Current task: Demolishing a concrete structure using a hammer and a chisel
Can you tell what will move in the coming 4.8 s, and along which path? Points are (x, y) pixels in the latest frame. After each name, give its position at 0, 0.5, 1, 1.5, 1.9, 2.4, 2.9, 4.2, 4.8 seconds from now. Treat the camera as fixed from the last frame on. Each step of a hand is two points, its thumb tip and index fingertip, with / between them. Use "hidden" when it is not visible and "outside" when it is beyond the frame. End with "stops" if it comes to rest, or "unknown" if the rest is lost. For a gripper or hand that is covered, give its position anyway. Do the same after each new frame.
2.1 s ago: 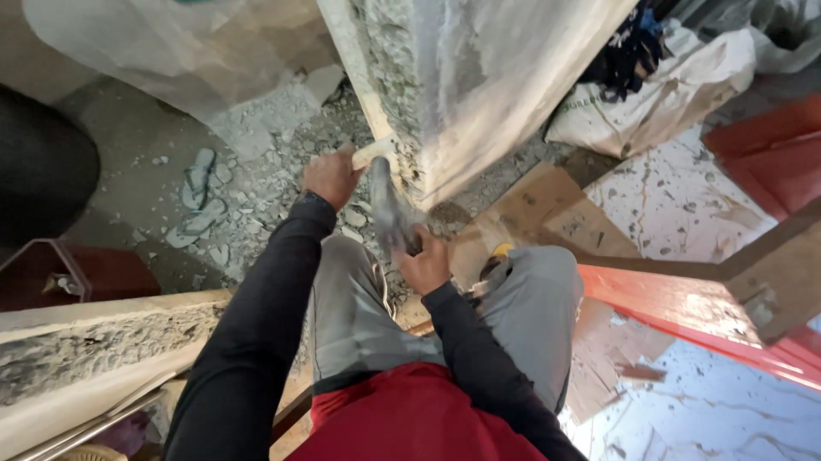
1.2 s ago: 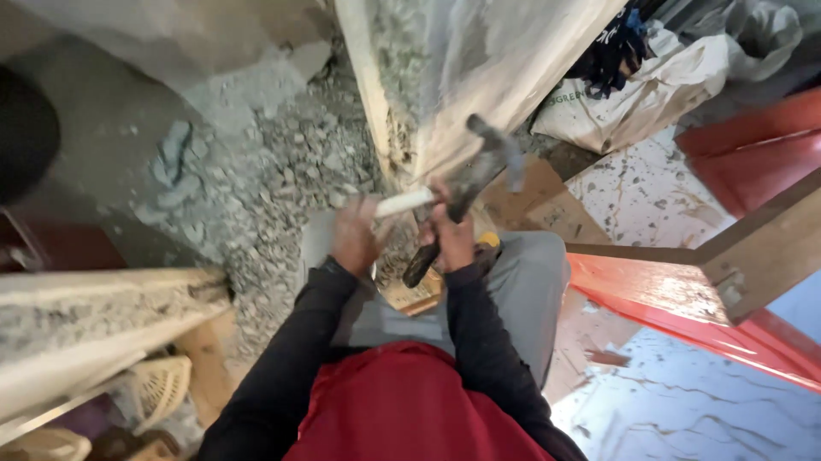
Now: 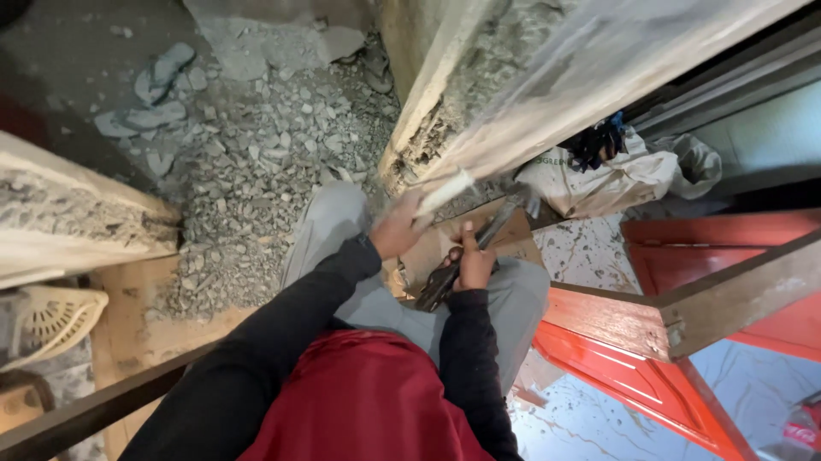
claw hammer with dark handle: (484, 239) (495, 218) (484, 181) (476, 242) (471, 242) (440, 226) (437, 220) (458, 203) (469, 207)
short pale wooden stick with a nail: (439, 197) (498, 115) (495, 108) (427, 196) (432, 160) (423, 138) (428, 141) (438, 141) (442, 137)
left hand: (433, 211)/(426, 199) (474, 138)/(467, 114) (474, 132)/(463, 113) (416, 201)/(415, 196) (433, 175)/(423, 162) (403, 142)/(412, 149) (421, 151)/(410, 161) (425, 156)/(416, 162) (415, 153)/(419, 156)
right hand: (469, 223)/(457, 237) (473, 208)/(469, 218) (465, 179)/(464, 189) (466, 235)/(468, 247) (439, 231)/(443, 241) (412, 234)/(415, 251) (423, 222)/(408, 253) (433, 200)/(446, 209) (437, 196)/(433, 224)

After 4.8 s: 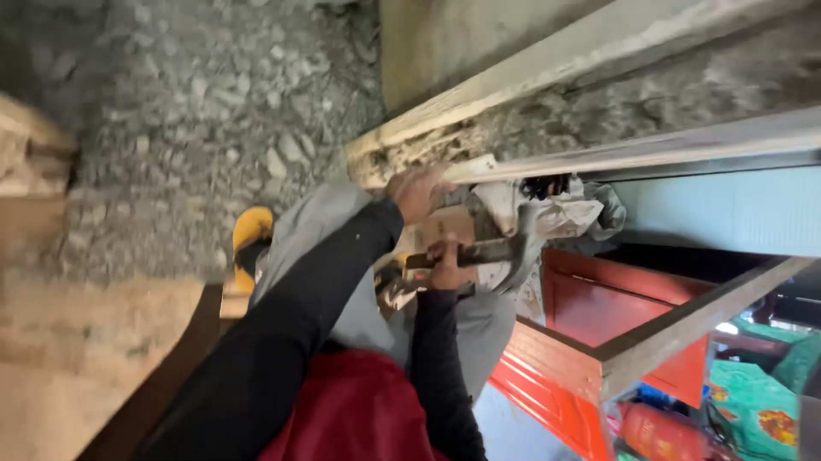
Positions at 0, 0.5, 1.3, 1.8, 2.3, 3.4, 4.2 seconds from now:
claw hammer with dark handle: (482, 252) (462, 258) (446, 256) (466, 246) (466, 229) (458, 253) (454, 244)
short pale wooden stick with a nail: (464, 170) (463, 179) (461, 171) (464, 171) (459, 170) (449, 180) (456, 172)
left hand: (432, 177)/(435, 181) (427, 183)/(442, 174) (437, 189)/(434, 169) (450, 184)/(446, 166) (445, 179)/(440, 164) (442, 191)/(423, 186) (435, 186)/(429, 182)
right hand: (453, 233)/(441, 259) (435, 250)/(427, 278) (427, 250)/(423, 274) (469, 249)/(438, 265) (458, 236)/(437, 260) (467, 260)/(433, 274) (455, 251)/(426, 265)

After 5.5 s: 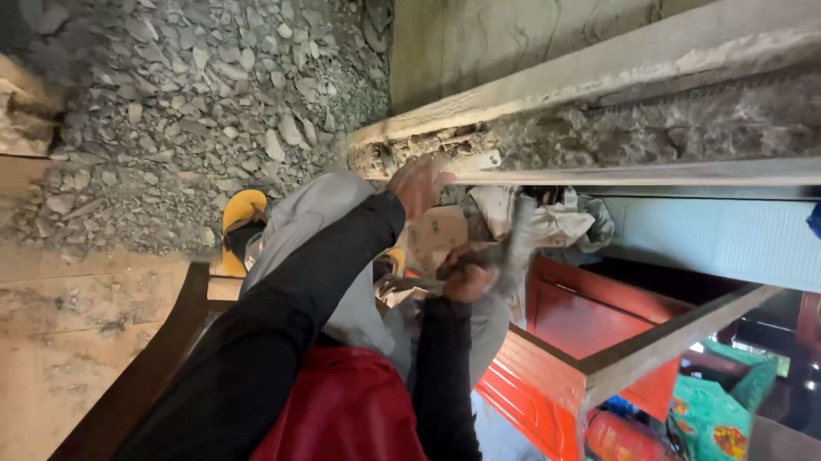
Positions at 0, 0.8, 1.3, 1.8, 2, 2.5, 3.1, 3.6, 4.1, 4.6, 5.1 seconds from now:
claw hammer with dark handle: (490, 256) (465, 223) (457, 254) (456, 251) (457, 262) (452, 259) (460, 239) (449, 252) (458, 250) (463, 248) (465, 223)
left hand: (457, 176)/(438, 163) (442, 176)/(442, 167) (446, 187)/(444, 161) (449, 183)/(441, 171) (451, 181)/(445, 164) (451, 178)/(445, 162) (438, 157)/(447, 175) (444, 166)/(441, 141) (456, 178)/(455, 156) (457, 176)/(453, 155) (450, 180)/(458, 171)
right hand: (471, 256)/(461, 258) (462, 228)/(446, 251) (446, 261)/(425, 281) (430, 250)/(423, 277) (420, 246)/(446, 262) (425, 247)/(430, 260) (443, 236)/(447, 241) (426, 247)/(424, 263) (428, 251)/(424, 272) (451, 253)/(429, 262) (457, 231)/(443, 253)

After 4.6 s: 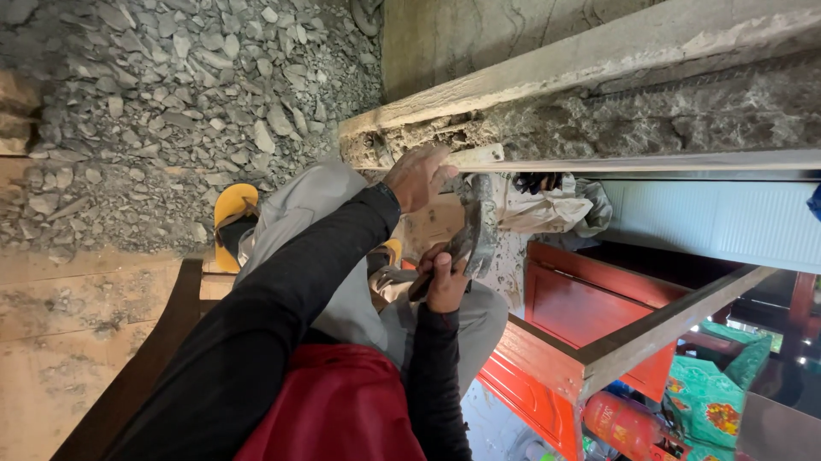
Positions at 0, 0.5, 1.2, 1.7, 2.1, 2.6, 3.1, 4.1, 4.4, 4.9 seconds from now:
claw hammer with dark handle: (460, 246) (462, 219) (466, 206) (476, 222) (480, 225) (462, 253) (464, 271) (468, 226) (471, 230) (467, 234)
short pale wooden stick with a nail: (471, 158) (463, 158) (478, 148) (471, 148) (476, 150) (455, 199) (475, 167) (466, 162) (468, 160) (471, 156)
left hand: (454, 169)/(448, 146) (447, 174)/(454, 164) (453, 165)/(455, 148) (463, 158)/(442, 162) (458, 168)/(452, 143) (438, 205)/(438, 179) (446, 184)/(448, 167) (438, 181)/(453, 147) (445, 176)/(448, 152) (460, 179)/(448, 164)
right hand: (448, 252)/(426, 260) (454, 228)/(440, 250) (463, 215)/(451, 244) (463, 225)/(458, 242) (465, 226)/(463, 239) (444, 262)/(447, 276) (417, 288)/(423, 296) (439, 228)/(446, 234) (448, 234)/(452, 242) (443, 241)/(453, 255)

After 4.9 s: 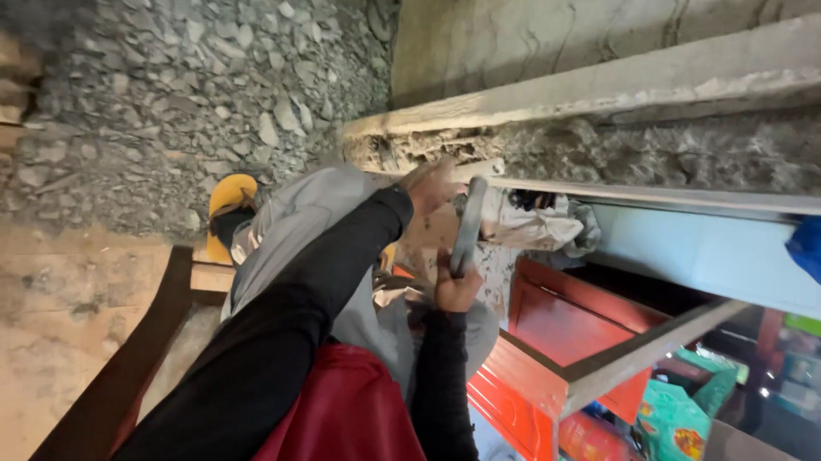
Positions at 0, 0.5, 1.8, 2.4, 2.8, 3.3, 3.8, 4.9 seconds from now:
claw hammer with dark handle: (463, 247) (471, 260) (493, 275) (471, 279) (480, 277) (477, 273) (473, 274) (454, 242)
short pale wooden stick with a nail: (472, 172) (470, 169) (462, 215) (432, 269) (432, 274) (436, 273) (438, 267) (454, 151)
left hand: (460, 193)/(448, 178) (456, 178)/(453, 170) (455, 217)/(439, 207) (422, 284)/(416, 261) (421, 287)/(423, 266) (428, 291)/(422, 287) (432, 285)/(428, 253) (448, 153)/(436, 130)
right hand: (440, 253)/(448, 267) (451, 250)/(456, 261) (465, 266)/(476, 263) (453, 274)/(452, 273) (461, 275)/(468, 265) (456, 271)/(463, 261) (463, 267)/(455, 264) (436, 247)/(441, 248)

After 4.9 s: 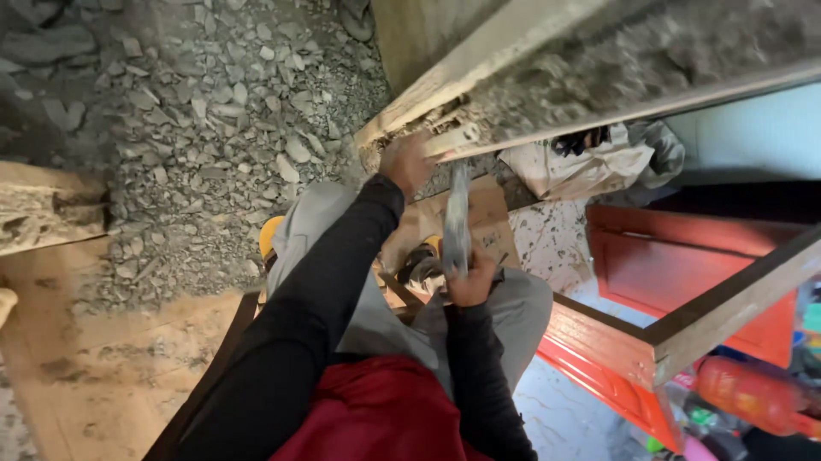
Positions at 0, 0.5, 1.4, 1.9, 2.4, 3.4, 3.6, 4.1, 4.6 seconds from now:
claw hammer with dark handle: (459, 243) (472, 229) (482, 231) (482, 210) (470, 222) (475, 207) (464, 206) (471, 219) (480, 229)
short pale wooden stick with a nail: (445, 142) (466, 146) (468, 140) (462, 144) (466, 140) (468, 140) (455, 141) (460, 137) (447, 123)
left hand: (436, 148)/(422, 126) (459, 150)/(438, 149) (452, 149)/(435, 148) (444, 147)/(436, 157) (442, 167)/(434, 157) (450, 166)/(440, 147) (445, 144)/(437, 146) (447, 161)/(434, 151) (452, 142)/(433, 151)
right hand: (437, 255)/(451, 250) (454, 231)/(459, 236) (458, 233)/(472, 242) (452, 222)/(467, 231) (450, 231)/(466, 232) (452, 221)/(462, 234) (450, 224)/(462, 231) (455, 231)/(461, 234) (457, 229)/(466, 240)

